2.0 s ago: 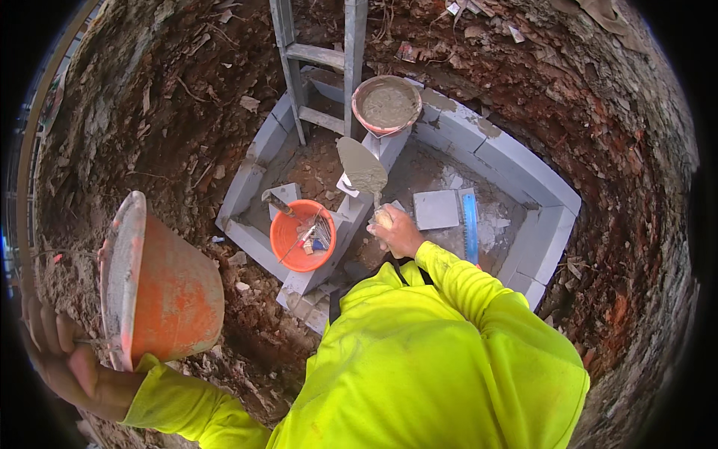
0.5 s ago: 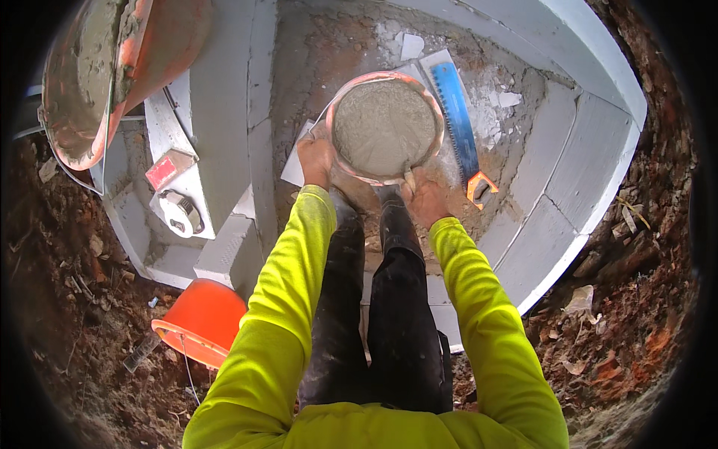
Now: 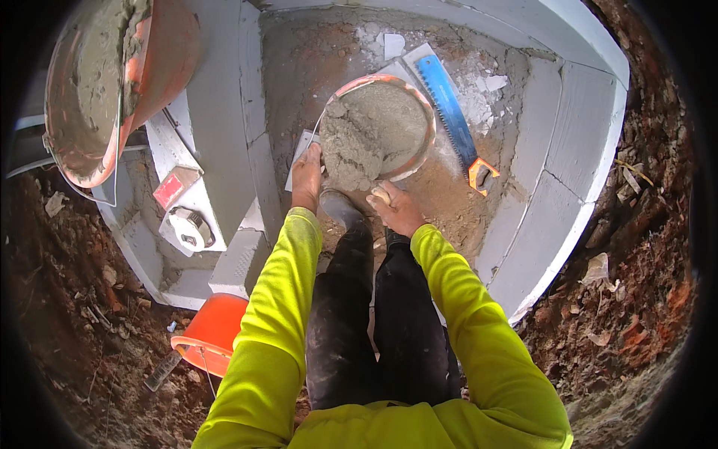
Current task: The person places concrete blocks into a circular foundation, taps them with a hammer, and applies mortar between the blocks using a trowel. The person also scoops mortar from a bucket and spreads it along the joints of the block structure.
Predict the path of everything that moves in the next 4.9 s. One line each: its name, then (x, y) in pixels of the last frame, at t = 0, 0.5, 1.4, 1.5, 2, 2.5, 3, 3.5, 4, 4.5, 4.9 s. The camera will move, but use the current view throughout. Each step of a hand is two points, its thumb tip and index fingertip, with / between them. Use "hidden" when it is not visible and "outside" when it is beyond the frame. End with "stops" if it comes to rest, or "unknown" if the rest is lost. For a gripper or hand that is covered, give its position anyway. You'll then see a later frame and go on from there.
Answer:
wooden-handled trowel: (361, 168) (486, 183) (510, 162) (492, 156) (423, 165) (366, 164) (581, 161) (625, 124) (411, 123) (368, 162) (379, 164)
orange mortar bucket: (377, 128) (375, 130) (375, 130) (375, 130) (375, 131) (379, 128) (395, 132) (395, 132) (378, 128) stops
left hand: (310, 147)/(313, 149) (267, 209)/(272, 207) (289, 170)/(269, 173) (288, 164)/(268, 168) (317, 141)/(321, 142) (321, 148)/(324, 146) (277, 198)/(263, 188) (302, 199)/(283, 194) (313, 142)/(316, 146) (320, 143)/(329, 152) (294, 159)/(284, 159)
right hand: (369, 203)/(374, 195) (482, 237)/(476, 234) (522, 196)/(525, 176) (505, 198)/(508, 177) (427, 180)/(429, 163) (373, 200)/(373, 196) (575, 211)/(572, 202) (610, 144)/(613, 142) (414, 152)/(419, 141) (373, 193)/(376, 192) (399, 204)/(391, 192)

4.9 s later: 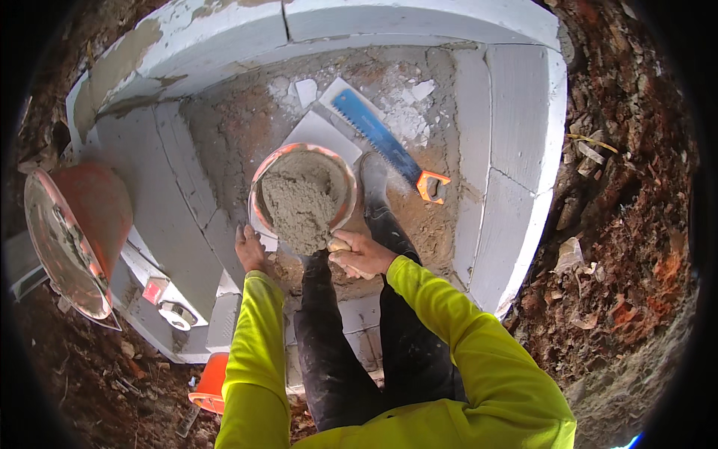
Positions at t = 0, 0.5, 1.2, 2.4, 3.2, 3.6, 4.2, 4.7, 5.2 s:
wooden-handled trowel: (310, 224) (597, 84) (571, 73) (339, 188) (82, 248) (138, 252) (558, 92) (548, 80) (558, 104)
orange mortar bucket: (303, 191) (303, 191) (303, 191) (293, 203) (303, 194) stops
left hand: (247, 224)/(241, 223) (255, 262)/(240, 261) (265, 272)/(247, 268) (242, 263)/(238, 248) (113, 289)/(106, 271) (192, 318)/(174, 304) (264, 316)/(236, 301) (295, 309)/(262, 288) (292, 324)/(259, 307)
right hand: (333, 258)/(328, 245) (585, 120)/(593, 117) (561, 103)/(568, 102) (374, 240)/(372, 216) (94, 254)/(82, 238) (213, 296)/(204, 270) (553, 108)/(540, 112) (554, 109)/(541, 115) (563, 128)/(552, 130)

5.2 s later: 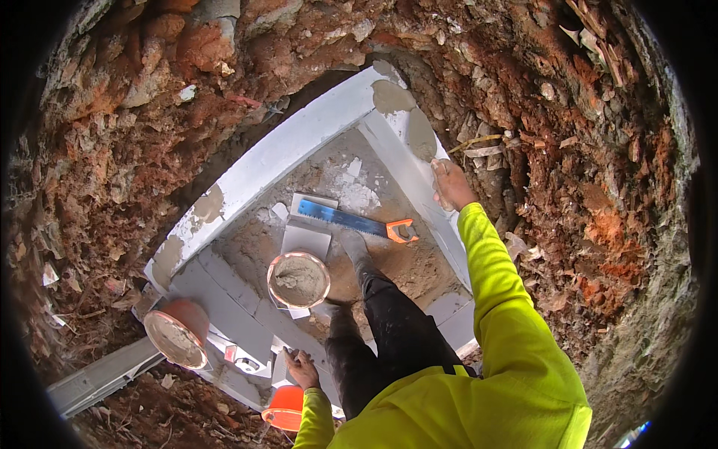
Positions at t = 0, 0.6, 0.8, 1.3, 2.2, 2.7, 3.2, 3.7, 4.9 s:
wooden-handled trowel: (423, 140) (403, 127) (418, 150) (427, 125) (423, 143) (394, 231) (316, 259) (326, 280) (375, 106)
orange mortar bucket: (298, 281) (298, 281) (298, 281) (298, 281) (298, 281) (298, 281) (297, 278) (300, 276) (309, 252)
left hand: (301, 352)/(284, 346) (308, 350)/(292, 344) (312, 354)/(298, 349) (315, 358)/(303, 354) (296, 330)/(293, 328) (295, 302)/(290, 302) (292, 294)/(292, 292) (297, 286)/(299, 285) (306, 279)/(304, 278)
right hand: (433, 160)/(431, 163) (415, 154)/(417, 157) (432, 178)/(436, 174) (436, 150)/(441, 158) (436, 155)/(437, 168) (404, 265)/(413, 259) (338, 268)/(333, 258) (335, 289)/(339, 290) (387, 119)/(376, 130)

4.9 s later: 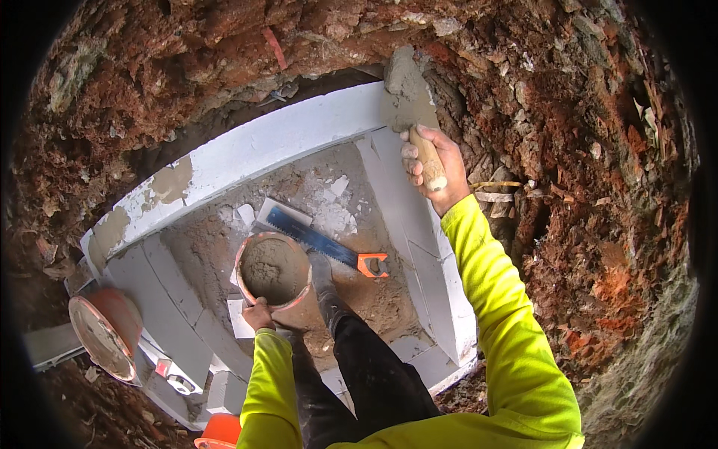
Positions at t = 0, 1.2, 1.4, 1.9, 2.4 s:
wooden-handled trowel: (414, 114) (429, 119) (450, 110) (332, 143) (317, 189)
orange mortar bucket: (274, 271) (313, 245) (312, 163) (304, 142) (278, 165)
left hand: (262, 300)/(259, 298) (238, 317)/(236, 308) (228, 242)/(227, 228) (235, 198)/(235, 186) (234, 192)/(227, 204)
right hand: (425, 133)/(406, 142) (458, 160)/(456, 142) (458, 142)/(459, 124) (386, 193)/(372, 168) (337, 226)/(333, 204)

